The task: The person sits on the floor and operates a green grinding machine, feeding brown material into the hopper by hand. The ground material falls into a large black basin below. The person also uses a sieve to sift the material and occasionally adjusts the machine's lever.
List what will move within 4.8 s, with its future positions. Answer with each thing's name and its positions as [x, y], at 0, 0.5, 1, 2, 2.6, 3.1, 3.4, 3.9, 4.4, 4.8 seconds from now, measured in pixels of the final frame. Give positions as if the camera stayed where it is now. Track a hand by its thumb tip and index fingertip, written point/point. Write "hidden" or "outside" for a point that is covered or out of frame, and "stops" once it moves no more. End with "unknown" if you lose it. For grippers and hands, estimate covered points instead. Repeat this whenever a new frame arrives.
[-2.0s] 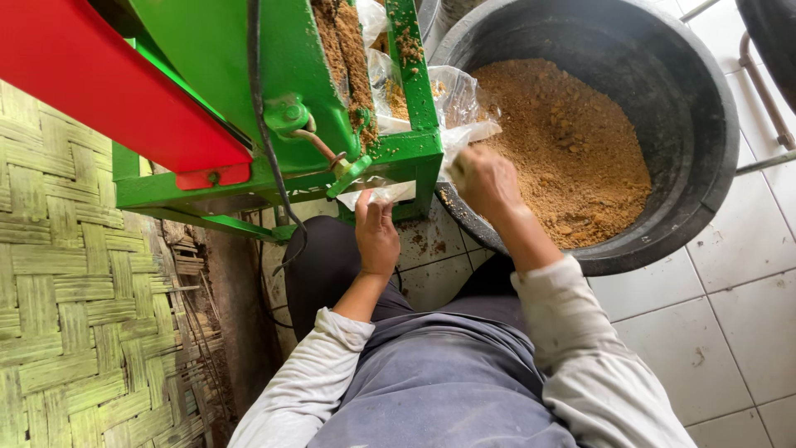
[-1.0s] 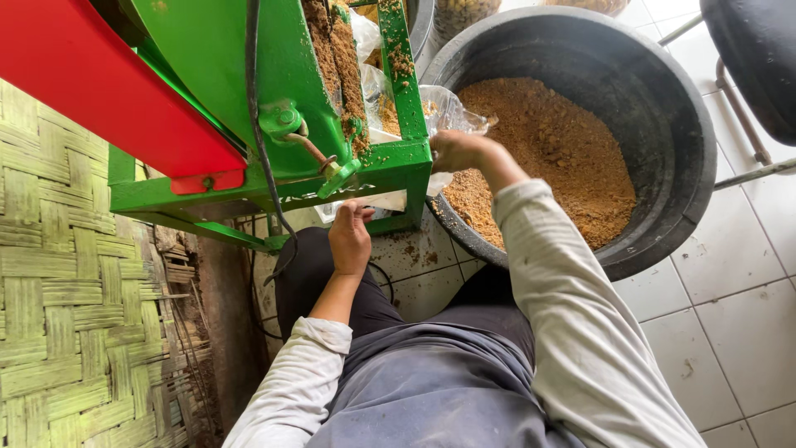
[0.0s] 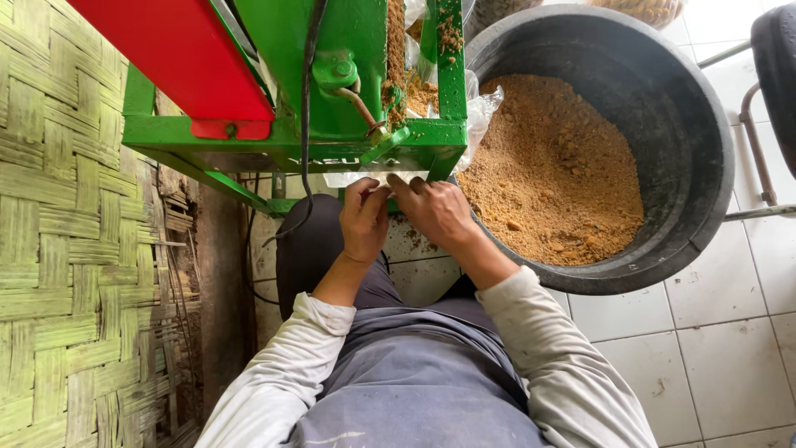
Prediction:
clear plastic bag: [429, 109] [416, 100] [426, 105] [438, 107] [429, 129] [431, 121] [452, 125] [402, 111] [450, 122] [450, 126]
left hand: [382, 196]/[385, 189] [341, 183]/[339, 183] [388, 184]/[356, 171] [372, 179]/[341, 175] [368, 185]/[343, 184] [368, 181]/[345, 179] [380, 180]/[357, 172] [372, 174]/[347, 168] stops
right hand: [400, 197]/[398, 182] [396, 189]/[400, 184] [400, 182]/[401, 177] [452, 122]/[449, 113] [450, 86]/[455, 93] [446, 84]/[447, 78] [458, 56]/[457, 58] [370, 11]/outside [375, 73]/[368, 1] [376, 92]/[361, 16]

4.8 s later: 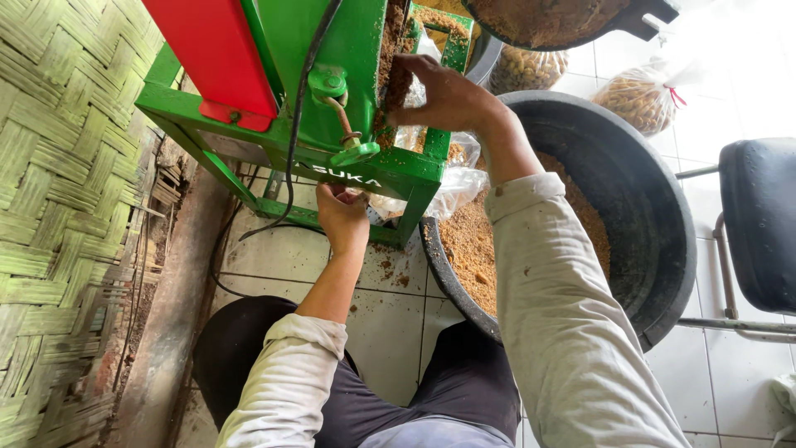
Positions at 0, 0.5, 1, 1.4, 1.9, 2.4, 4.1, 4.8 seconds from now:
clear plastic bag: [454, 174] [455, 181] [450, 177] [419, 130] stops
right hand: [393, 124]/[398, 56] [390, 136]/[392, 79] [399, 17]/outside outside outside outside outside unknown

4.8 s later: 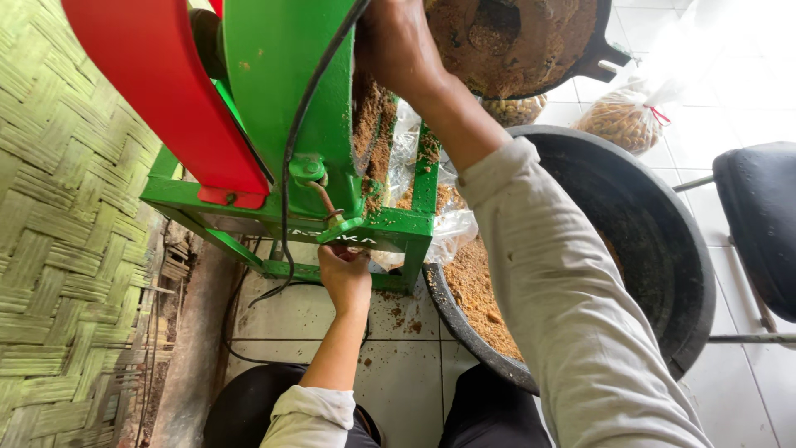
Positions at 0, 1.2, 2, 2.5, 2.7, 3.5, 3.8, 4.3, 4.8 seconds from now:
clear plastic bag: [402, 184] [436, 216] [400, 194] [443, 212] [443, 207] [445, 209] [446, 209] [444, 224] [443, 220]
left hand: [364, 249]/[344, 248] [366, 249]/[346, 248] [371, 251]/[350, 249] [368, 249]/[347, 249] [368, 250]/[347, 249] [366, 249]/[346, 248] [366, 249]/[346, 248] [369, 250]/[349, 248] [372, 250]/[335, 223]

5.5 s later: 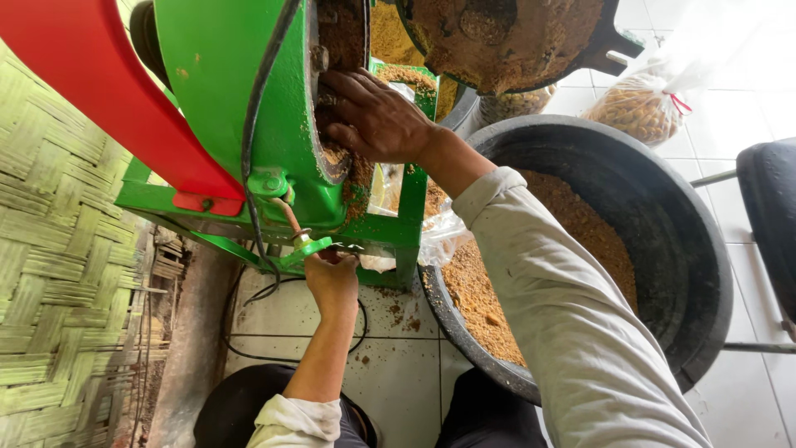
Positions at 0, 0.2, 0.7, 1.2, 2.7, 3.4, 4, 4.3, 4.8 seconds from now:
clear plastic bag: [433, 221] [433, 220] [431, 227] [434, 234] [432, 226] [434, 233] [443, 198] [444, 197] [435, 225]
right hand: [329, 130]/[324, 106] [329, 129]/[319, 111] [335, 135]/[314, 130] [324, 139]/[314, 130] [332, 138]/[330, 149] [320, 143]/[311, 120] [309, 139]/[301, 132] [305, 140]/[296, 128] [338, 147]/[332, 142]

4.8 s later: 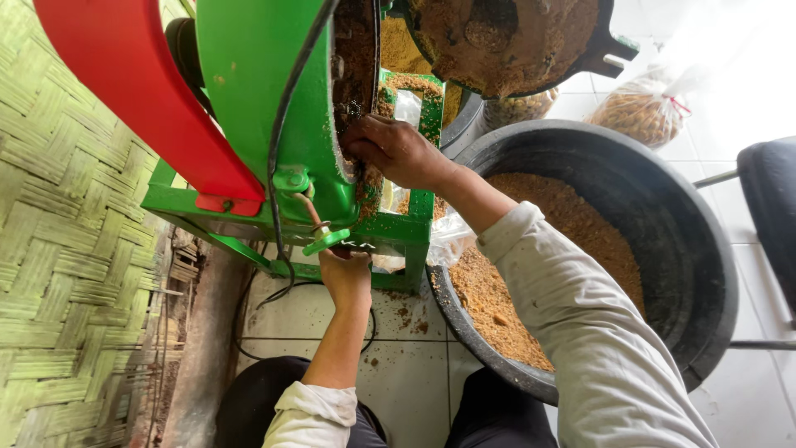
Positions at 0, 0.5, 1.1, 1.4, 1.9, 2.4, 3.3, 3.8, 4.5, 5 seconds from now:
clear plastic bag: [440, 224] [446, 221] [447, 212] [446, 216] [448, 215] [446, 213] [449, 212] [444, 213] [442, 239] [399, 197]
left hand: [363, 253]/[334, 233] [362, 251]/[347, 250] [361, 250]/[349, 251] [360, 251]/[348, 250] [360, 251]/[347, 249] [361, 250]/[347, 247] [364, 250]/[352, 251] [364, 250]/[349, 248] stops
right hand: [350, 148]/[344, 144] [377, 160]/[374, 153] [403, 54]/outside [405, 71]/[419, 12] [455, 104]/[440, 66] [433, 127]/[426, 102] [407, 105]/[404, 79] [401, 133]/[393, 107] [387, 155]/[412, 120] [367, 83]/[351, 97]

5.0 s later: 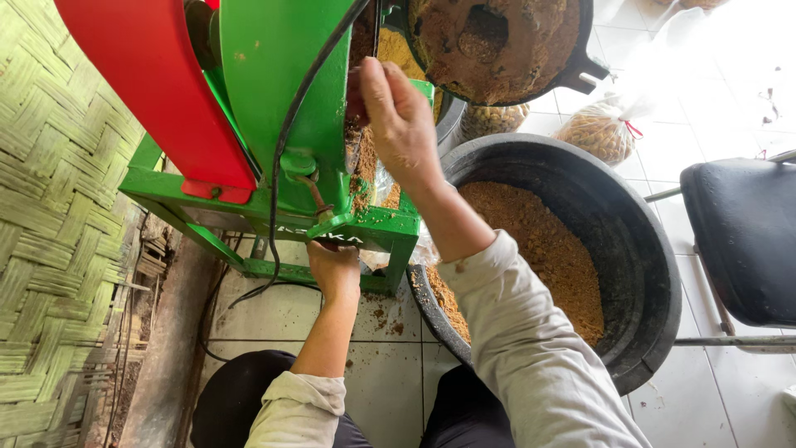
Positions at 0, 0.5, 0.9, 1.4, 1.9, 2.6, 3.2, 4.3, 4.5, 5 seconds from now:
clear plastic bag: [386, 193] [433, 202] [437, 196] [437, 193] [437, 198] [439, 194] [427, 211] [424, 221] stops
left hand: [350, 243]/[334, 237] [350, 245]/[336, 245] [350, 245]/[335, 245] [353, 245]/[337, 243] [351, 243]/[336, 243] [348, 244]/[333, 242] [349, 245]/[334, 245] [348, 254]/[310, 247] [342, 256]/[302, 252] [306, 263]/[306, 261]
right hand: [373, 70]/[354, 83] [354, 32]/[324, 75] [359, 15]/[310, 35] [369, 23]/[321, 51] [352, 77]/[364, 36] [365, 64]/[357, 50] [410, 41]/[389, 61] [457, 216]/[458, 219] [465, 235]/[467, 240] [530, 324]/[533, 327]

